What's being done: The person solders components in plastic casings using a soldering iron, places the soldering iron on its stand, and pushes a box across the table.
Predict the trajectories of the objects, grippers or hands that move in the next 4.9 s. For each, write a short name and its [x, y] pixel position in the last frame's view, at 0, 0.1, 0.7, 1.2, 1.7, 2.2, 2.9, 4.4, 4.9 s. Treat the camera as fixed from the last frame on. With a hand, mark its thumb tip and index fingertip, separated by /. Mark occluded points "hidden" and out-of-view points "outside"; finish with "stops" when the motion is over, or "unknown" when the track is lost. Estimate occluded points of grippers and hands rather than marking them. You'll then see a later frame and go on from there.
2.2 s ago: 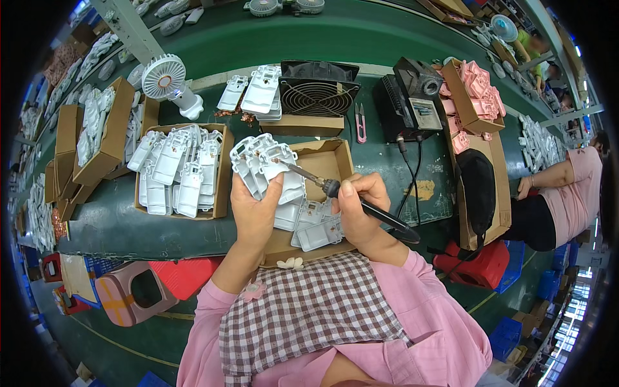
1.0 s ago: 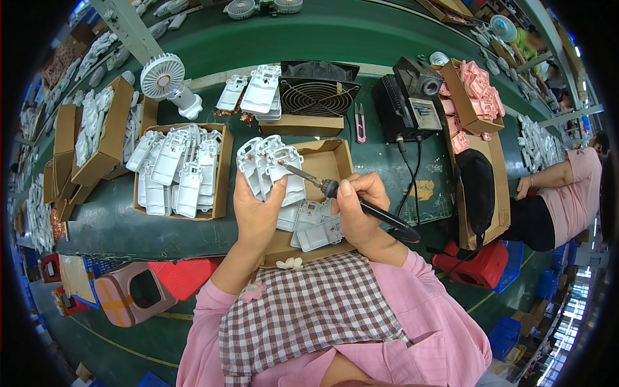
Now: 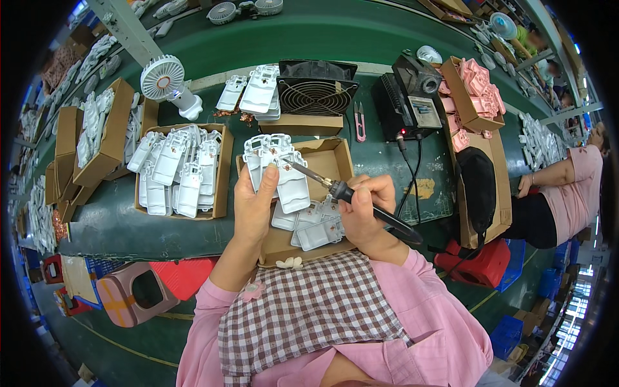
black soldering iron: [355, 200] [354, 199] [349, 191] [348, 191] [349, 192] [348, 191] [352, 194] [346, 189] [347, 189]
bunch of white plastic casings: [274, 165] [273, 165] [268, 165] [269, 166] [272, 167] [275, 169] [272, 174] [277, 176] [279, 177]
left hand: [269, 166]/[272, 155] [267, 165]/[272, 155] [274, 168]/[275, 162] [275, 170]/[277, 163] [277, 171]/[278, 165] [281, 174]/[282, 166] [273, 172]/[279, 172] [277, 174]/[282, 176] [279, 175]/[284, 177]
right hand: [358, 191]/[359, 188] [355, 191]/[358, 189] [342, 177]/[347, 185] [341, 178]/[345, 186] [345, 178]/[350, 185] [343, 177]/[347, 185] [351, 180]/[356, 187] [341, 174]/[347, 184] [340, 174]/[345, 184]

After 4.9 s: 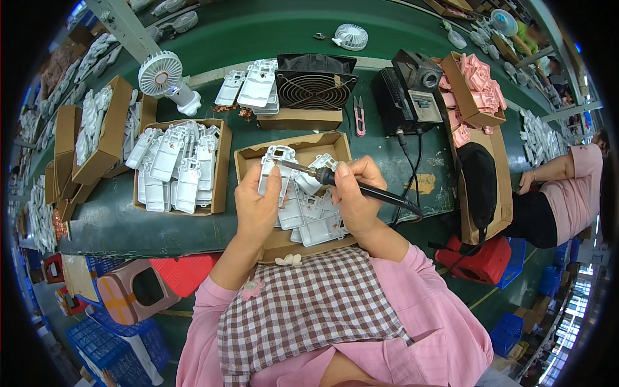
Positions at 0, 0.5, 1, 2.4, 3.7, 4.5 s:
bunch of white plastic casings: [277, 171] [278, 209] stops
bunch of white plastic casings: [154, 168] [154, 168] [153, 179] [145, 155] [138, 183] [160, 181]
left hand: [277, 169]/[283, 171] [260, 185]/[257, 178] [160, 191]/[148, 186] [140, 146]/[133, 141] [143, 187]/[135, 174] [175, 199]/[148, 173]
right hand: [339, 168]/[344, 178] [357, 168]/[360, 178] [349, 164]/[351, 174] [344, 161]/[349, 173] stops

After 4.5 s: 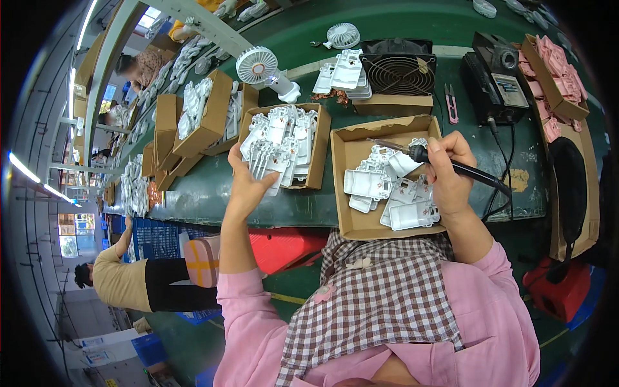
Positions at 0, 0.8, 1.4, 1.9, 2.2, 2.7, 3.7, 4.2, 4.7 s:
black soldering iron: [436, 160] [439, 160] [448, 162] [436, 173] [434, 168] [431, 167] [432, 167] [444, 168] [435, 170]
bunch of white plastic casings: [260, 158] [257, 153] [279, 151] [349, 135] [349, 135] [348, 135] [352, 136] [352, 135] [344, 133]
left hand: [272, 173]/[248, 149] [261, 169]/[240, 131] [281, 173]/[283, 129] [372, 151]/[346, 128] [371, 151]/[345, 126] [371, 151]/[344, 126] [375, 155]/[348, 128] [379, 156]/[349, 128] [360, 147]/[340, 126]
right hand: [432, 142]/[436, 155] [435, 144]/[439, 154] [450, 146]/[452, 156] [429, 165]/[441, 166] [424, 158]/[435, 162] [421, 158]/[433, 162] [422, 157]/[432, 161] [436, 154]/[446, 162] [430, 158]/[439, 165]

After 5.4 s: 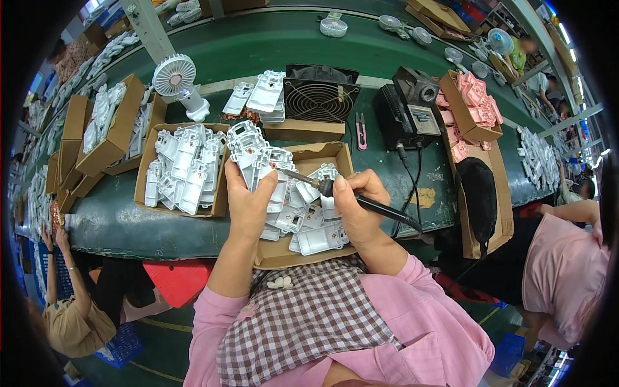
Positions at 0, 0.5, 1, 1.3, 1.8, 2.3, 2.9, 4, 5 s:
left hand: [272, 173]/[253, 152] [275, 174]/[258, 153] [276, 175]/[259, 156] [274, 173]/[260, 154] [278, 174]/[266, 155] [277, 172]/[261, 153] stops
right hand: [335, 182]/[344, 190] [339, 181]/[345, 189] [337, 180]/[344, 189] [347, 181]/[355, 190] [353, 184]/[361, 192] [343, 185]/[352, 193] [338, 182]/[347, 191] [344, 187]/[354, 191] unknown

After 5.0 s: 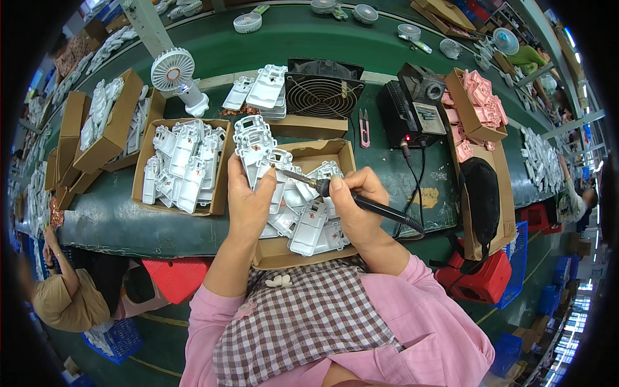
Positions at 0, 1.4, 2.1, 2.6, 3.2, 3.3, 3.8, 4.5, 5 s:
bunch of white plastic casings: [260, 155] [267, 158] [272, 159] [272, 159] [272, 159] [272, 159] [276, 160] [277, 160] [270, 157]
left hand: [273, 171]/[257, 149] [273, 169]/[269, 154] [274, 171]/[272, 159] [274, 172]/[272, 158] [274, 172]/[271, 157] [274, 172]/[271, 157] [277, 175]/[275, 159] [280, 176]/[275, 159] [271, 166]/[272, 155]

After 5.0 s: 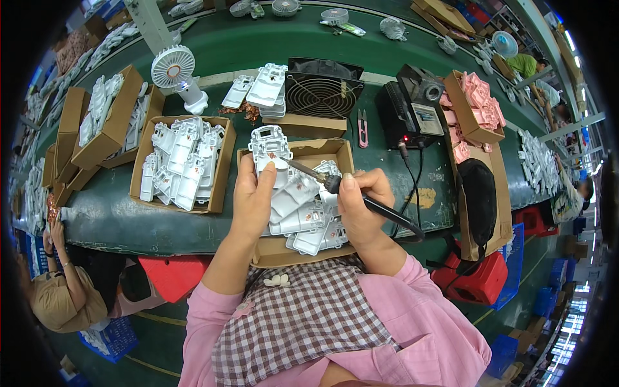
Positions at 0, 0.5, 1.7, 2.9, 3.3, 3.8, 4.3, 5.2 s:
bunch of white plastic casings: [270, 155] [272, 159] [278, 163] [273, 165] [273, 166] [273, 167] [276, 169] [279, 203]
left hand: [270, 163]/[271, 153] [273, 167]/[274, 161] [279, 171]/[278, 166] [273, 164]/[278, 161] [273, 166]/[279, 162] [273, 167]/[277, 161] [277, 171]/[281, 166] [190, 182]/[179, 167]

